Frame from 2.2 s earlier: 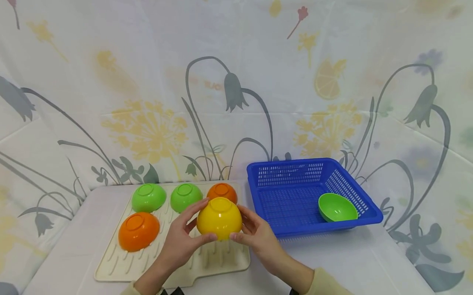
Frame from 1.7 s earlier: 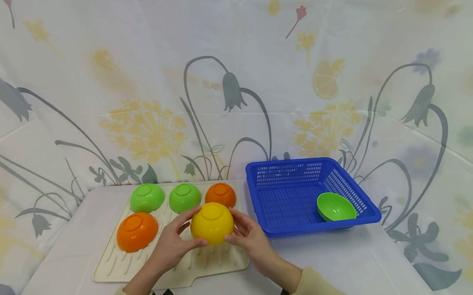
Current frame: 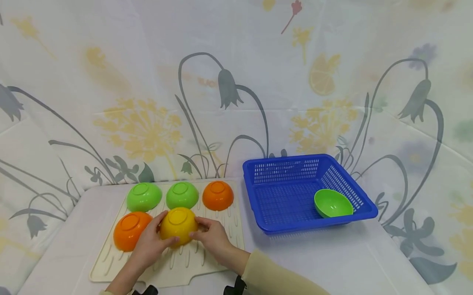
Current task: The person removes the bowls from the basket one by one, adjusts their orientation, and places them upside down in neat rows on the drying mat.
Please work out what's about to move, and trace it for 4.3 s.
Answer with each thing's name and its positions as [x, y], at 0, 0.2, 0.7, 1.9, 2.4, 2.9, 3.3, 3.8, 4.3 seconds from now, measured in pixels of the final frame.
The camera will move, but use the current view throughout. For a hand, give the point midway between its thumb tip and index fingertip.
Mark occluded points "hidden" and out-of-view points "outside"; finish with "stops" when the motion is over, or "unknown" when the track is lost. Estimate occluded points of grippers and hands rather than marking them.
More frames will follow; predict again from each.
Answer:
right hand: [195, 225] [193, 225] [194, 226] [240, 214] [298, 182] [318, 160] [317, 162] [317, 181] [318, 191]

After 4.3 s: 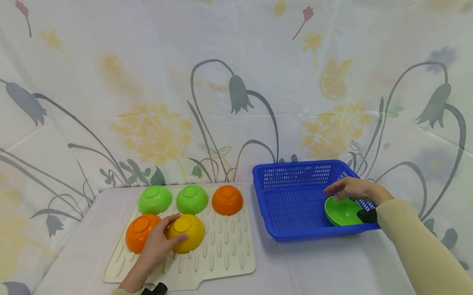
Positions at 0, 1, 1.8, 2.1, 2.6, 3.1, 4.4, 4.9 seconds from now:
green plastic bowl: [344, 211] [325, 202] [317, 198] [310, 204] [292, 223] [274, 239] [251, 240] [248, 237]
left hand: [187, 223] [187, 223] [187, 222] [187, 222] [189, 215] [213, 222] [240, 234] [238, 233]
right hand: [329, 197] [326, 189] [323, 186] [316, 190] [297, 207] [280, 220] [261, 220] [262, 218]

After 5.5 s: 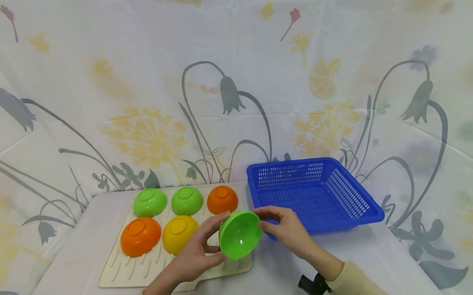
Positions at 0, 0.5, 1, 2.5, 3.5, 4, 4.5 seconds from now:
green plastic bowl: [240, 234] [242, 239] [241, 234] [230, 233] [230, 242] [227, 238] [226, 235]
left hand: [232, 234] [234, 243] [231, 239] [216, 231] [225, 238] [225, 233] [225, 232]
right hand: [256, 217] [253, 216] [253, 217] [245, 225] [237, 237] [235, 234] [236, 230]

